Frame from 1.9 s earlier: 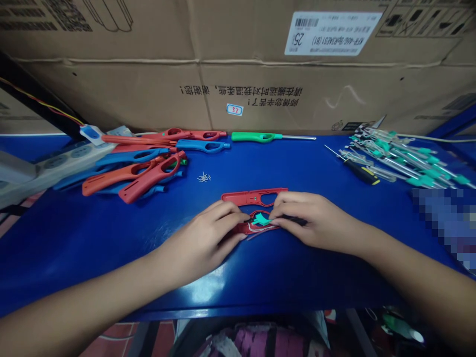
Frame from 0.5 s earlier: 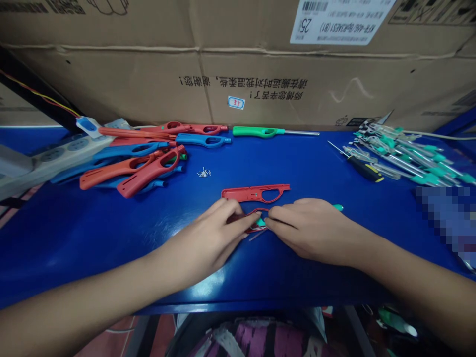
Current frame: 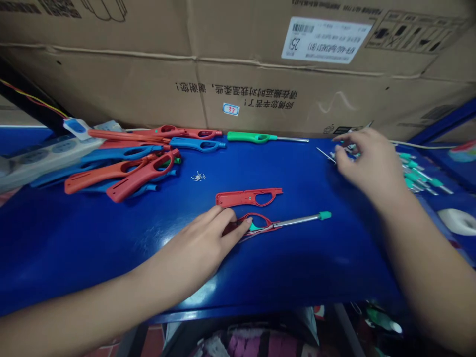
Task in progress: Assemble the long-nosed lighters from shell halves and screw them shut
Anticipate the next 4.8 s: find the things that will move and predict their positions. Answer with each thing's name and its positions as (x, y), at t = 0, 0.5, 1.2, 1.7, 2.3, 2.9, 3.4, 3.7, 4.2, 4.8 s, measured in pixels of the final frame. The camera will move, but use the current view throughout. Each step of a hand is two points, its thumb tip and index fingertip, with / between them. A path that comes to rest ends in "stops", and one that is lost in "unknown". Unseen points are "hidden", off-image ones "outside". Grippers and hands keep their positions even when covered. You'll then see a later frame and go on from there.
red lighter body with metal nozzle: (257, 227) (257, 227) (258, 227) (257, 227) (258, 228) (245, 232) (248, 232) (247, 231) (249, 229) (252, 227)
clear lighter fuel tank: hidden hidden hidden (346, 152) (332, 137) (249, 222) (256, 227) (253, 226) (235, 210) (234, 228)
left hand: (231, 238)/(254, 223) (234, 235)/(257, 219) (234, 236)/(256, 219) (235, 235)/(255, 219) (240, 239)/(259, 219) (249, 222)/(260, 206) (247, 224)/(264, 218) (254, 246)/(266, 217) (242, 215)/(243, 213) (244, 231)/(249, 224)
right hand: (339, 152)/(334, 147) (357, 158)/(359, 158) unknown

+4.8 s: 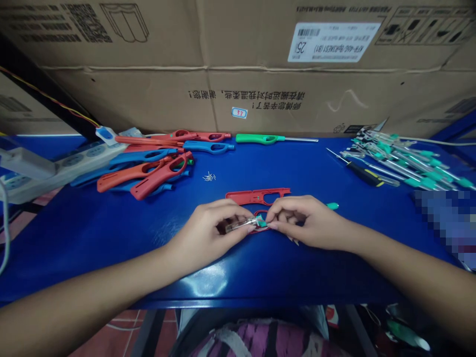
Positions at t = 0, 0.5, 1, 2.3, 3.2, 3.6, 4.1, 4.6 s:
clear lighter fuel tank: (242, 225) (243, 227) (243, 227) (248, 229) (249, 224) (252, 224) (249, 226) (247, 228)
right hand: (269, 225)/(269, 227) (270, 226)/(262, 231) (268, 224)/(264, 229) (264, 226)/(268, 232) (262, 217)/(269, 221) (264, 219)/(269, 225) stops

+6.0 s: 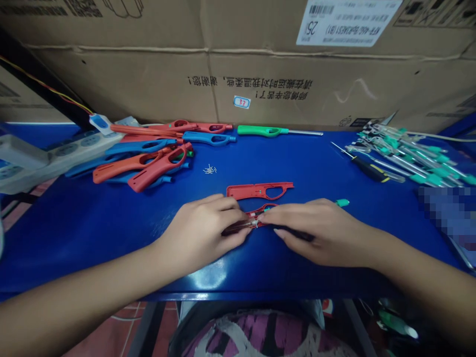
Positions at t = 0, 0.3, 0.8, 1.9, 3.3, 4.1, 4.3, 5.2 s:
red lighter body with metal nozzle: (263, 215) (264, 215) (264, 217) (265, 220) (271, 219) (271, 216) (271, 216) (274, 212)
red lighter shell half: (259, 190) (259, 190) (259, 190) (259, 190) (259, 190) (259, 191) (259, 191) (268, 177)
clear lighter fuel tank: (242, 225) (243, 224) (246, 223) (251, 224) (251, 222) hidden hidden hidden
left hand: (248, 227)/(247, 225) (248, 228)/(250, 226) (249, 226)/(247, 225) (249, 226)/(254, 224) (250, 227)/(261, 220) (252, 238)/(269, 224) (251, 238)/(268, 223) (249, 231)/(273, 216)
right hand: (281, 231)/(260, 223) (280, 237)/(257, 229) (279, 238)/(256, 227) (284, 224)/(276, 225) (293, 195)/(281, 194) (287, 221)/(289, 221) (288, 221)/(287, 221) (293, 181)/(290, 180)

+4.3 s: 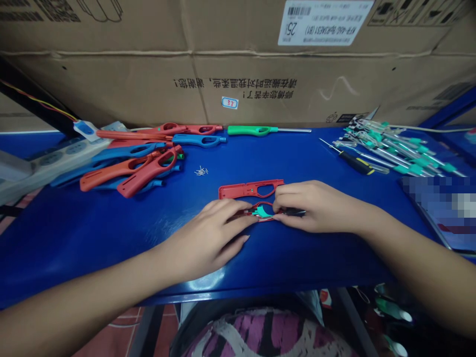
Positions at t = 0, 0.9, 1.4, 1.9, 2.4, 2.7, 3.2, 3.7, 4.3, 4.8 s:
red lighter body with metal nozzle: (262, 213) (263, 209) (259, 213) (258, 211) (258, 211) (259, 211) (257, 208) (257, 200) (255, 201) (259, 212)
red lighter shell half: (250, 189) (257, 175) (252, 203) (251, 208) (252, 208) (252, 208) (251, 206) (252, 198) (249, 199) (252, 212)
left hand: (244, 236)/(260, 221) (241, 229)/(263, 214) (239, 217)/(249, 201) (240, 222)/(250, 205) (240, 221)/(249, 206) (240, 223)/(247, 207) (240, 218)/(245, 202) (238, 209)/(242, 201) (238, 191)/(240, 200) (250, 223)/(250, 208)
right hand: (279, 217)/(279, 217) (282, 178)/(279, 177) (272, 207)/(263, 191) (269, 215)/(260, 200) (270, 215)/(261, 201) (269, 215)/(262, 201) (271, 212)/(264, 198) (273, 205)/(273, 198) (268, 214)/(257, 194) (270, 214)/(260, 206)

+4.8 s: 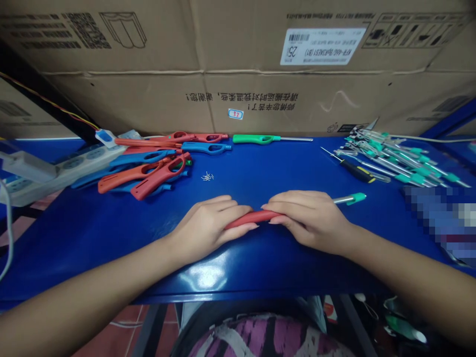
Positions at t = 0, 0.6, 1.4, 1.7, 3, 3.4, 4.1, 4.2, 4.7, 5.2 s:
red lighter body with metal nozzle: (262, 216) (256, 209) (251, 203) (252, 203) (259, 209) (264, 205) (266, 207) (264, 208) (265, 212) (261, 213)
red lighter shell half: (255, 216) (250, 208) (245, 201) (246, 202) (250, 208) (253, 204) (254, 206) (252, 207) (255, 211) (251, 212)
black and yellow screwdriver: (353, 170) (353, 170) (353, 170) (353, 170) (353, 170) (353, 170) (346, 163) (345, 152) (238, 167) (245, 155)
left hand: (252, 227)/(253, 213) (242, 217)/(245, 201) (234, 207)/(240, 192) (237, 212)/(242, 196) (241, 217)/(247, 196) (240, 214)/(244, 200) (234, 217)/(243, 202) (233, 217)/(242, 204) (238, 219)/(244, 200) (239, 211)/(237, 217)
right hand: (272, 218)/(262, 211) (278, 208)/(265, 202) (281, 198)/(273, 195) (279, 204)/(272, 197) (283, 202)/(285, 200) (285, 202)/(294, 203) (337, 165)/(354, 169) (337, 156)/(348, 164) (241, 168)/(244, 169) (248, 159)/(249, 158)

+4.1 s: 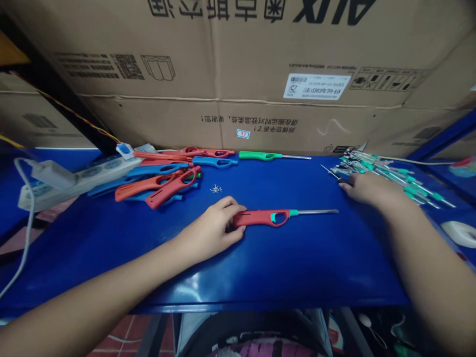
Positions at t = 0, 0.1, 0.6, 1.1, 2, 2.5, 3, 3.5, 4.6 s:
red lighter body with metal nozzle: (271, 218) (270, 219) (272, 223) (269, 223) (285, 227) (285, 227) (284, 227) (287, 222) (286, 224)
red lighter shell half: (260, 217) (259, 218) (261, 221) (259, 222) (277, 227) (277, 227) (277, 227) (262, 230) (266, 228)
black and yellow screwdriver: (342, 179) (340, 171) (246, 181) (255, 171) (290, 191) (289, 196) (290, 190) (272, 203) (281, 199)
small silver screw: hidden hidden hidden (216, 161) (248, 208) (246, 218) (258, 231) (258, 241) hidden
left hand: (241, 227)/(249, 214) (240, 228)/(249, 216) (245, 230)/(251, 211) (247, 222)/(245, 227) (251, 218)/(248, 197) (249, 222)/(251, 221) (257, 238)/(260, 239) (259, 248)/(263, 248) (257, 241)/(264, 225)
right hand: (334, 182)/(350, 186) (334, 173)/(344, 181) (248, 181)/(250, 183) (256, 174)/(256, 173) (295, 181)/(296, 178) (293, 186)/(293, 180) (280, 196)/(284, 165) (261, 220)/(261, 170) (264, 213)/(271, 172)

